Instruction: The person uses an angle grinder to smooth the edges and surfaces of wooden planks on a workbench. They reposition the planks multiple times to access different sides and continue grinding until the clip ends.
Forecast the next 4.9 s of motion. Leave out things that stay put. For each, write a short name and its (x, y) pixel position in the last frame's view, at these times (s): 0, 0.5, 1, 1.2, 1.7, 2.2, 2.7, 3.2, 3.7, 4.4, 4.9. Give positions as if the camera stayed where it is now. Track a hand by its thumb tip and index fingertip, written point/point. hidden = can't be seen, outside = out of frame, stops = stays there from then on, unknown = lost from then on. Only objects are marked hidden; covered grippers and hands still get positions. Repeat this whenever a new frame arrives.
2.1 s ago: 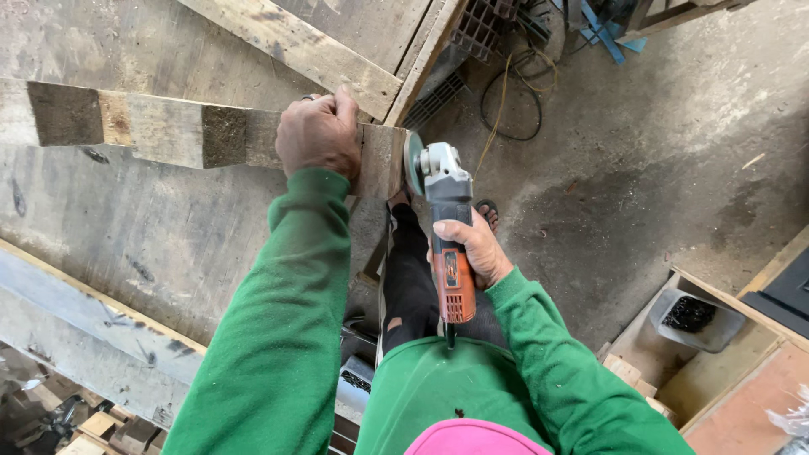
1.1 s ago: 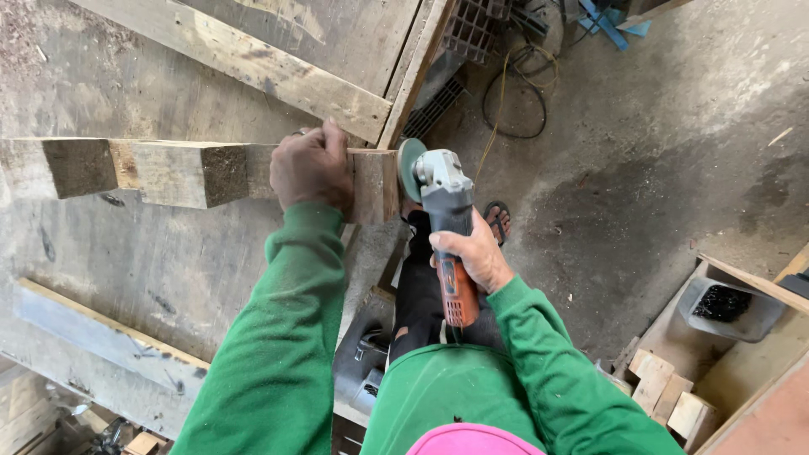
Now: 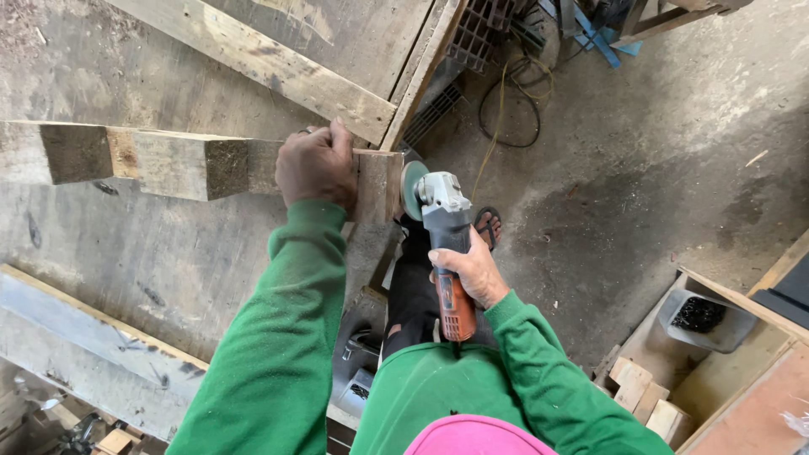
orange and grey angle grinder: (447, 245) (445, 232) (446, 223) (447, 230) (442, 224) (446, 221) (444, 266) (439, 244) (442, 248) (446, 248) (443, 235)
right hand: (432, 253)/(438, 226) (430, 252)/(434, 221) (433, 238)/(440, 212) (432, 241)/(437, 214) (431, 248)/(434, 218) (432, 233)/(438, 212) (429, 275)/(433, 244) (428, 267)/(430, 238) (429, 258)/(432, 233) (438, 258)/(437, 245) (434, 244)/(433, 235)

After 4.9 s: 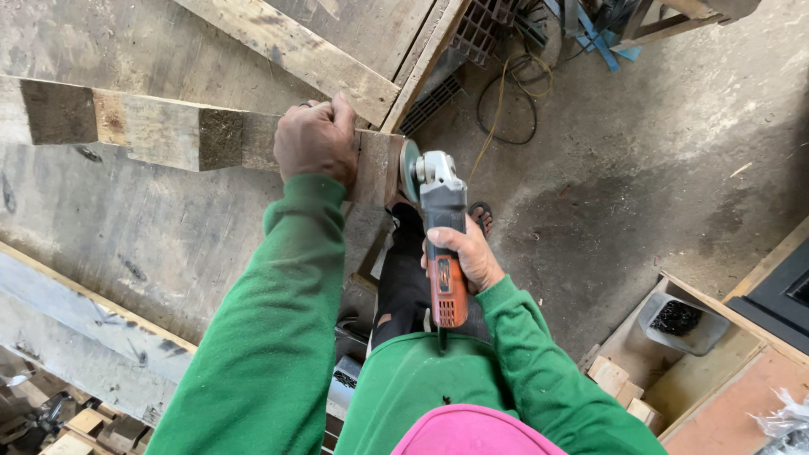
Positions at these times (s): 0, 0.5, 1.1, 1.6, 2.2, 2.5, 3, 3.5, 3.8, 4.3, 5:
orange and grey angle grinder: (444, 225) (444, 220) (445, 231) (452, 237) (455, 241) (458, 235) (458, 232) (452, 233) (452, 240) (448, 262) (449, 266)
wooden pallet plank with three blocks: (193, 134) (195, 134) (198, 125) (221, 121) (228, 122) (227, 124) (232, 120) stops
left hand: (343, 94)/(341, 140) (340, 92)/(338, 136) (346, 84)/(342, 128) (354, 76)/(355, 120) (362, 73)/(354, 125) (364, 77)/(359, 124) (371, 78)/(360, 125) (372, 79)/(363, 121) (362, 76)/(356, 124) (365, 72)/(361, 117) (368, 65)/(365, 107)
right hand: (434, 232)/(434, 225) (436, 230)/(434, 219) (435, 240)/(436, 226) (440, 247)/(444, 221) (439, 250)/(449, 219) (440, 247)/(450, 214) (442, 245)/(452, 211) (439, 245)/(447, 217) (435, 259)/(445, 228) (431, 277)/(440, 245) (441, 277)/(442, 256)

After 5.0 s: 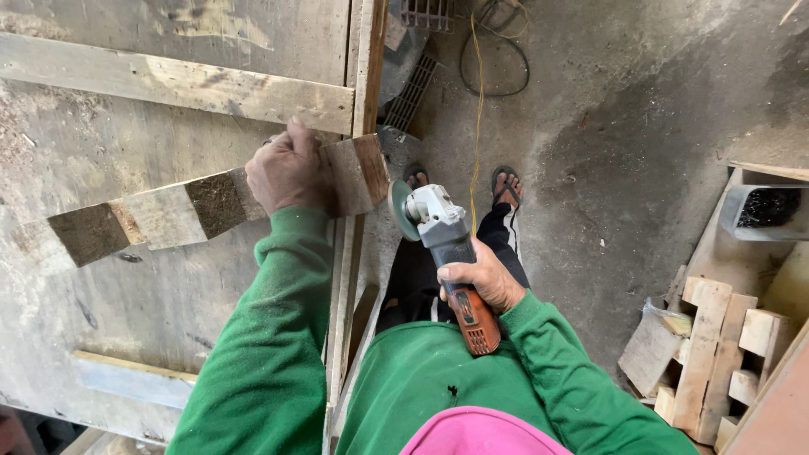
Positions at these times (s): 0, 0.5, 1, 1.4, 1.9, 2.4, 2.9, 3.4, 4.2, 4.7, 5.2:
orange and grey angle grinder: (450, 255) (448, 227) (445, 225) (449, 250) (444, 254) (444, 251) (445, 248) (439, 222) (447, 226) (443, 226) (441, 211)
left hand: (293, 110)/(311, 145) (300, 114)/(315, 149) (294, 120)/(309, 164) (291, 120)/(310, 160) (294, 121)/(307, 165) (292, 122)/(312, 160) (292, 125)/(310, 163) (295, 125)/(309, 166) (288, 129)/(306, 171) stops
right hand: (445, 269)/(443, 248) (442, 241)/(441, 222) (438, 238)/(439, 218) (441, 262)/(443, 247) (435, 270)/(436, 240) (433, 268)/(432, 241) (432, 265)/(432, 227) (432, 240)/(431, 218) (441, 244)/(438, 224) (436, 239)/(433, 220) (432, 226)/(431, 209)

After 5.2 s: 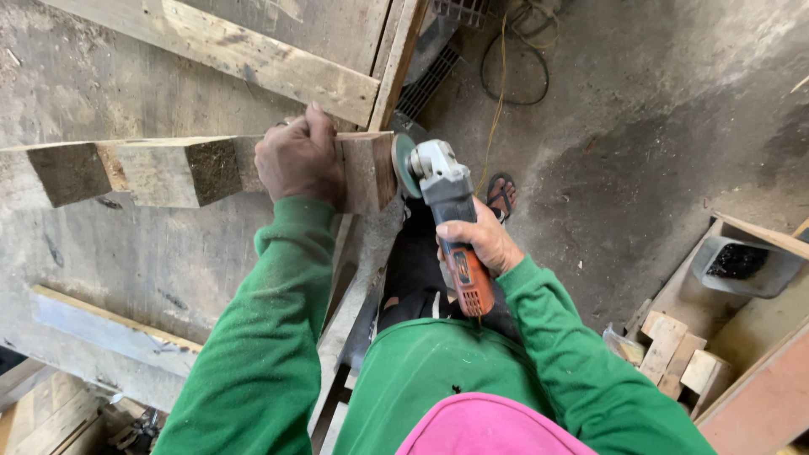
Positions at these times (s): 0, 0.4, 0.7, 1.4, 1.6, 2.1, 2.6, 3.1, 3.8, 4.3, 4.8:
orange and grey angle grinder: (453, 217) (451, 225) (451, 241) (447, 261) (446, 259) (443, 247) (444, 236) (443, 225) (451, 223) stops
right hand: (442, 232)/(441, 212) (441, 243)/(443, 228) (440, 256)/(442, 235) (433, 274)/(435, 245) (433, 276)/(436, 245) (430, 268)/(432, 231) (428, 253)/(434, 219) (430, 248)/(435, 212) (433, 234)/(439, 200) (436, 230)/(441, 197) (438, 233)/(441, 210)

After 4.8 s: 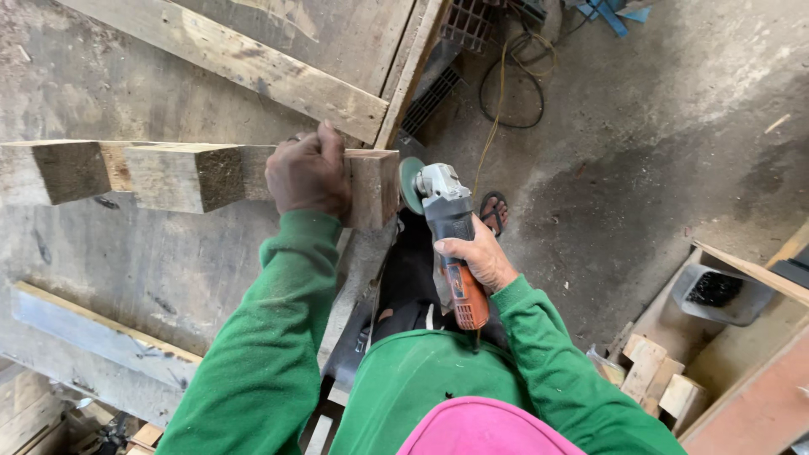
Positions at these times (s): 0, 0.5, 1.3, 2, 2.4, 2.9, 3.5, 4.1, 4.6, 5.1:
orange and grey angle grinder: (451, 235) (448, 227) (438, 280) (439, 267) (446, 248) (482, 212) (236, 162) (214, 101) (170, 31) (185, 2)
wooden pallet plank with three blocks: (196, 176) (199, 171) (198, 186) (198, 181) (197, 180) (224, 195) stops
left hand: (326, 122)/(331, 165) (325, 118)/(330, 155) (315, 118)/(322, 155) (318, 125)/(320, 152) (303, 120)/(309, 147) (279, 154)/(279, 160) (284, 296)/(246, 226) (307, 228)/(252, 169) (277, 139)/(201, 96) (150, 133)/(116, 126)
right hand: (439, 243)/(441, 222) (439, 239)/(438, 223) (428, 299)/(428, 264) (434, 288)/(434, 261) (436, 253)/(436, 237) (480, 217)/(474, 206) (302, 125)/(315, 145) (259, 61)/(283, 87) outside/(251, 30) outside/(231, 26)

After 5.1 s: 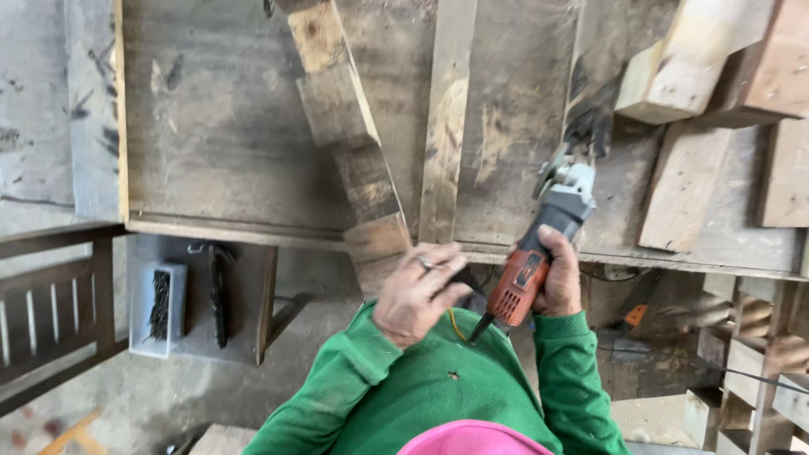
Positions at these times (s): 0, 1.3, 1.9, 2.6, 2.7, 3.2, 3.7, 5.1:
orange and grey angle grinder: (546, 236) (502, 143) (514, 136) (537, 146) (544, 154) (522, 144) (509, 93) (509, 93)
wooden pallet plank with three blocks: (339, 114) (360, 131) (376, 141) (382, 157) (381, 149) (370, 66) (371, 141) (440, 276)
left hand: (466, 291)/(462, 258) (439, 207)/(438, 192) (397, 90)/(364, 42) outside outside outside outside outside
right hand: (548, 228)/(529, 236) (485, 169)/(522, 154) (494, 154)/(533, 145) (513, 159)/(555, 156) (519, 165)/(563, 164) (495, 160)/(540, 153) (471, 166)/(513, 129) outside/(552, 434)

